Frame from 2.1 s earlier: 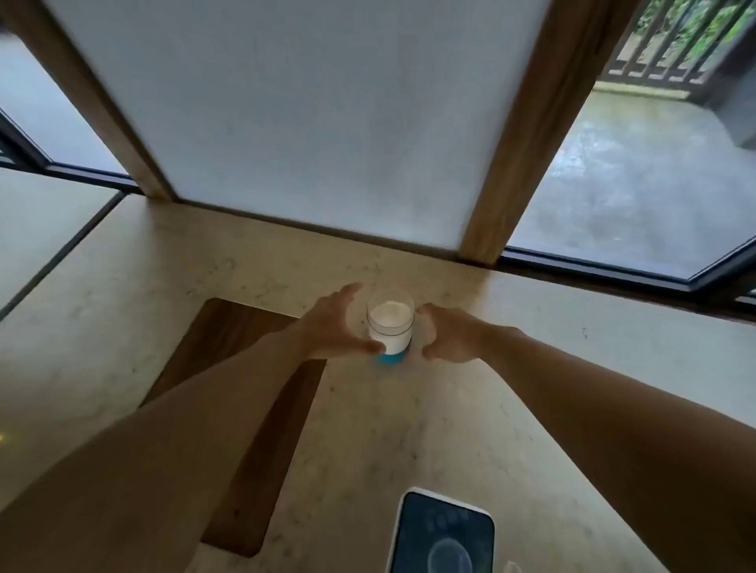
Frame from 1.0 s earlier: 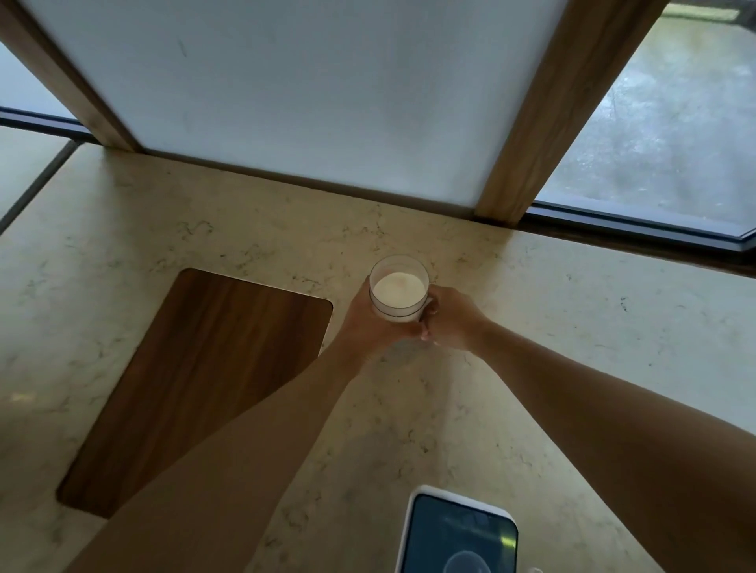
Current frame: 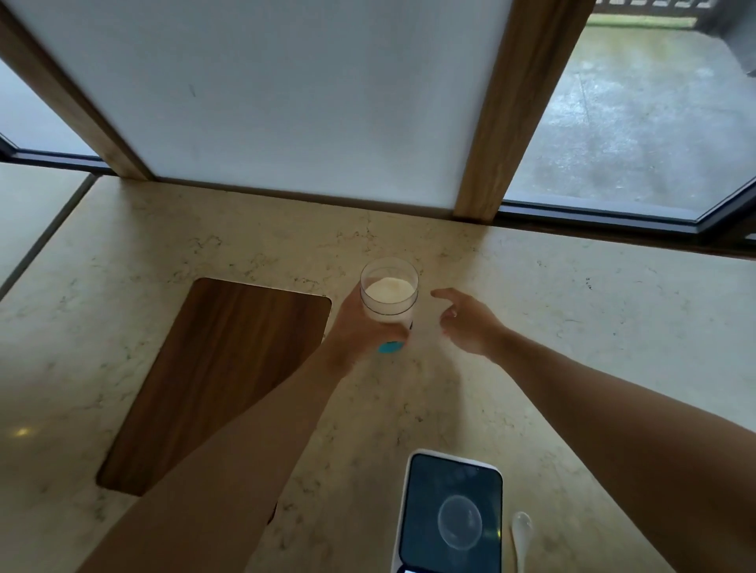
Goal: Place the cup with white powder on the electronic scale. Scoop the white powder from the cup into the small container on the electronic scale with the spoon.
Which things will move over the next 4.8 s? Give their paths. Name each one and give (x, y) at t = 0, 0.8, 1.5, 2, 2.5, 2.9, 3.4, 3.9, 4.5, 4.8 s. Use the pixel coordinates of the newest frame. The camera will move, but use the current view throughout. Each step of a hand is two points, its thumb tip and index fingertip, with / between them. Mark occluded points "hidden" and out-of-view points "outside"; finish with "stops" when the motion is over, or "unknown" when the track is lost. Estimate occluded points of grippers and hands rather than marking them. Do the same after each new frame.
clear cup with blue base holding white powder: (390, 306) (390, 401) (400, 529) (401, 537) (399, 529) (400, 538) (399, 542) (394, 551) (388, 550) (395, 564)
white plastic spoon: (521, 553) (521, 553) (521, 553) (521, 553) (511, 537) (516, 541) (520, 493) (454, 507) (437, 532) (435, 533)
left hand: (405, 340)/(397, 300) (405, 453)/(400, 379) outside/(413, 488) outside/(414, 505) outside/(406, 496) outside/(407, 507) outside/(405, 509) outside/(401, 516) outside/(386, 515) outside/(393, 523)
right hand: (451, 318)/(433, 290) (483, 393)/(483, 359) (532, 565)/(531, 564) outside outside outside (530, 572)/outside outside outside outside

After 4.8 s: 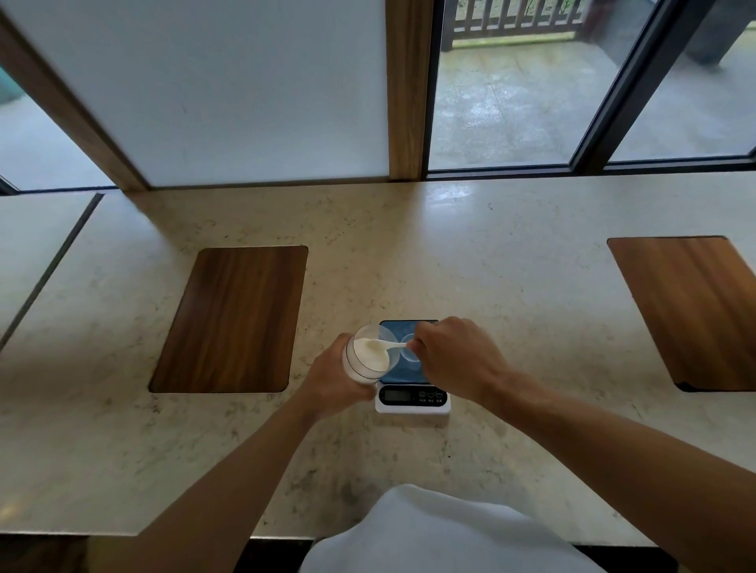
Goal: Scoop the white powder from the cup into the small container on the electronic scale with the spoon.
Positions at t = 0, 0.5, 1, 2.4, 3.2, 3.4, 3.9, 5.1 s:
clear cup with blue base holding white powder: (370, 356) (378, 357) (377, 355) (352, 355) (347, 358) (346, 359) (346, 359) (353, 361)
white plastic spoon: (396, 345) (403, 350) (402, 346) (433, 341) (433, 343) (431, 344) (430, 343) (434, 336)
left hand: (379, 392)/(366, 339) (385, 394)/(373, 339) (388, 393)/(373, 340) (362, 393)/(345, 345) (360, 395)/(341, 348) (358, 395)/(340, 348) (358, 395)/(340, 349) (365, 399)/(348, 346)
right hand: (414, 337)/(425, 345) (415, 338)/(426, 364) (419, 336)/(423, 358) (457, 331)/(457, 353) (454, 336)/(453, 355) (452, 337)/(452, 355) (450, 334)/(454, 355) (448, 336)/(458, 349)

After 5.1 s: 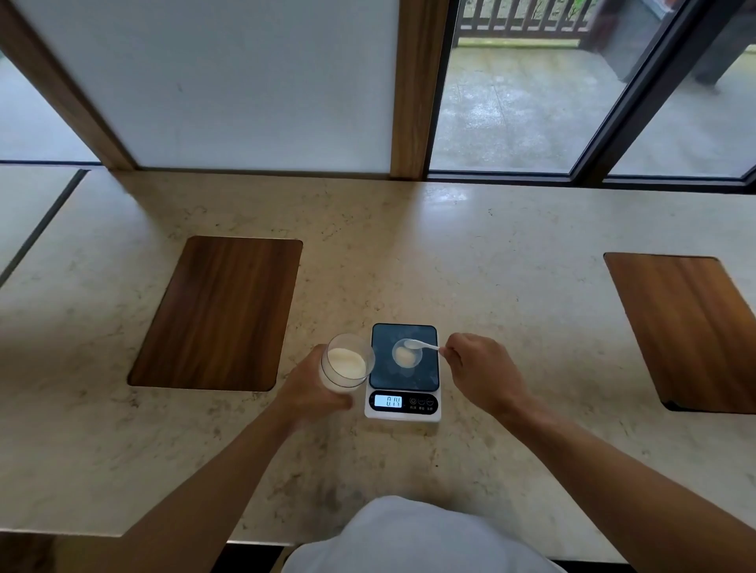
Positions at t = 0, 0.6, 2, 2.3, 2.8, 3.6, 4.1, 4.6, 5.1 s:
clear cup with blue base holding white powder: (345, 365) (348, 365) (358, 366) (362, 368) (363, 367) (363, 362) (352, 361) (342, 365) (343, 364)
white plastic spoon: (431, 346) (388, 351) (378, 355) (382, 356) (385, 354) (395, 345) (406, 343) (424, 344) (432, 349)
left hand: (356, 405)/(341, 349) (358, 407)/(345, 351) (361, 411)/(356, 350) (363, 412)/(359, 347) (367, 407)/(361, 347) (367, 399)/(360, 348) (359, 404)/(355, 349) (350, 406)/(337, 350) (352, 405)/(337, 350)
right hand: (445, 345)/(454, 359) (412, 351)/(415, 354) (393, 343)/(400, 358) (395, 342)/(404, 363) (398, 339)/(401, 358) (420, 330)/(420, 345) (434, 329)/(432, 347) (448, 333)/(445, 350) (452, 338)/(448, 352)

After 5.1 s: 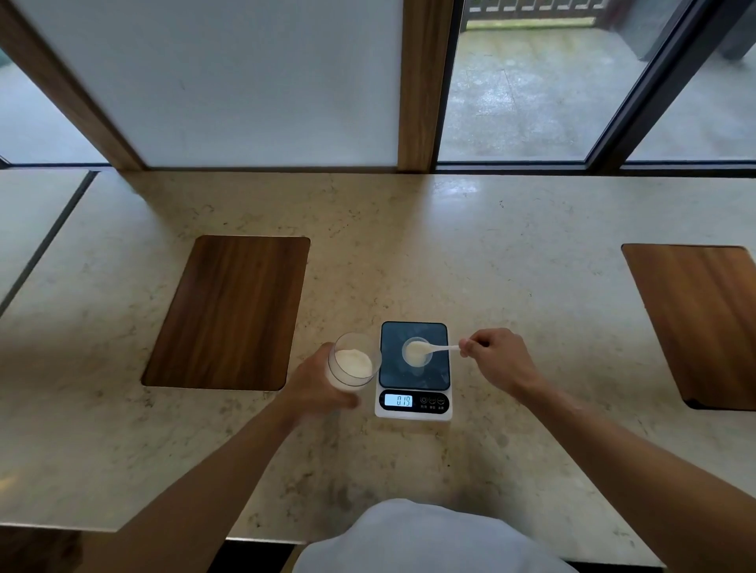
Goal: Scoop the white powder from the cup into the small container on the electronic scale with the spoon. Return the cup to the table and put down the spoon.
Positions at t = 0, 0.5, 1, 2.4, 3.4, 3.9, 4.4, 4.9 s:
clear cup with blue base holding white powder: (352, 364) (353, 363) (357, 363) (365, 312) (351, 221) (344, 220) stops
white plastic spoon: (442, 348) (442, 347) (440, 344) (426, 298) (407, 243) (404, 241) (416, 249) (455, 319)
left hand: (361, 406)/(346, 350) (361, 405)/(349, 351) (365, 404)/(350, 348) (388, 339)/(363, 297) (371, 239)/(350, 215) (369, 233)/(347, 213) (365, 252)/(324, 229) (385, 327)/(343, 287)
right hand: (462, 337)/(459, 351) (458, 337)/(458, 352) (452, 338)/(459, 351) (435, 314)/(424, 316) (409, 255)/(405, 258) (406, 250)/(402, 254) (418, 261)/(414, 266) (458, 331)/(457, 332)

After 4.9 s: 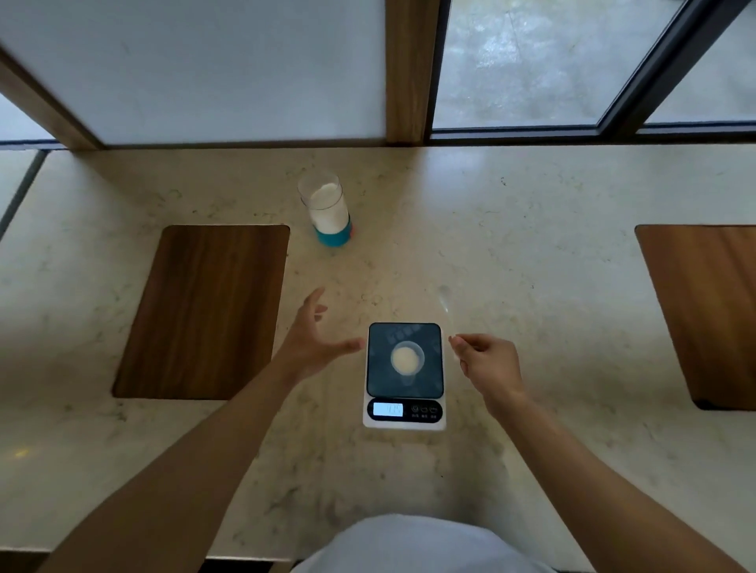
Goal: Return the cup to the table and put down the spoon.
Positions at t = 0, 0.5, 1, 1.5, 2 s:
white plastic spoon: (450, 323) (467, 380) (467, 397) stops
left hand: (371, 338)/(325, 287) (389, 399)/(346, 337) (394, 423)/(352, 353) stops
right hand: (453, 337)/(453, 337) (465, 398)/(464, 400) (466, 415)/(462, 426) stops

